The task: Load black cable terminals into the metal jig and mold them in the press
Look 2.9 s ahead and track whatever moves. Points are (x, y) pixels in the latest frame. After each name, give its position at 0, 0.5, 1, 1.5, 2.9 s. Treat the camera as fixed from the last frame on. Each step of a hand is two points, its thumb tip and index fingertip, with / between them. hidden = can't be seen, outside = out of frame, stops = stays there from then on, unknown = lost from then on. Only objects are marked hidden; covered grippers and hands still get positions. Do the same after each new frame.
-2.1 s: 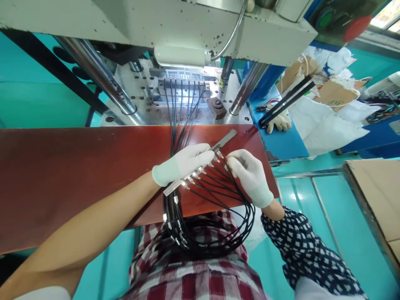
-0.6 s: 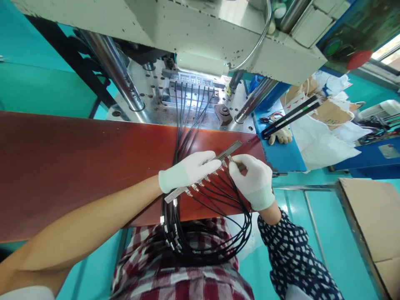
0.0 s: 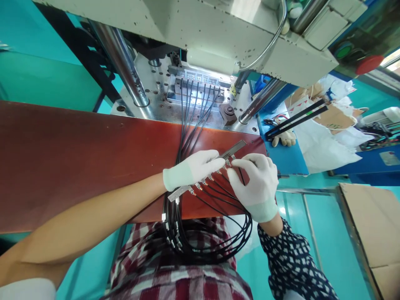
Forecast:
bundle of black cables: (195, 255) (196, 256) (194, 257) (193, 257) (186, 255)
right hand: (232, 166)/(232, 166) (229, 168)/(230, 171) (221, 169)/(221, 173) (215, 177)/(216, 180) (203, 188)/(204, 186)

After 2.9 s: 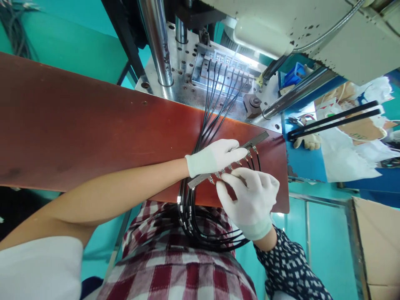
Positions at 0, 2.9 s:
metal jig bar: (229, 159) (245, 151)
bundle of black cables: (203, 240) (166, 204)
left hand: (250, 150)/(233, 158) (246, 141)/(234, 160)
right hand: (222, 179)/(224, 177) (219, 84)/(228, 92)

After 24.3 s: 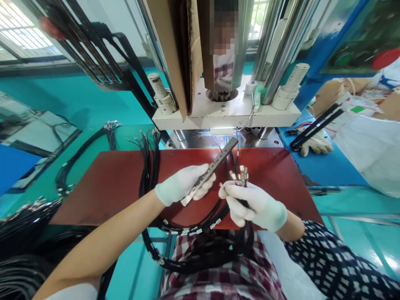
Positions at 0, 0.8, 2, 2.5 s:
metal jig bar: (210, 171) (226, 161) (222, 170) (231, 168)
bundle of black cables: (191, 266) (187, 256) (188, 252) (187, 249)
left hand: (209, 163)/(210, 183) (225, 166)/(219, 177) (224, 169)/(220, 183) (228, 175)/(220, 183)
right hand: (225, 188)/(220, 199) (216, 193)/(218, 199) (220, 195)/(225, 203) (217, 196)/(225, 202)

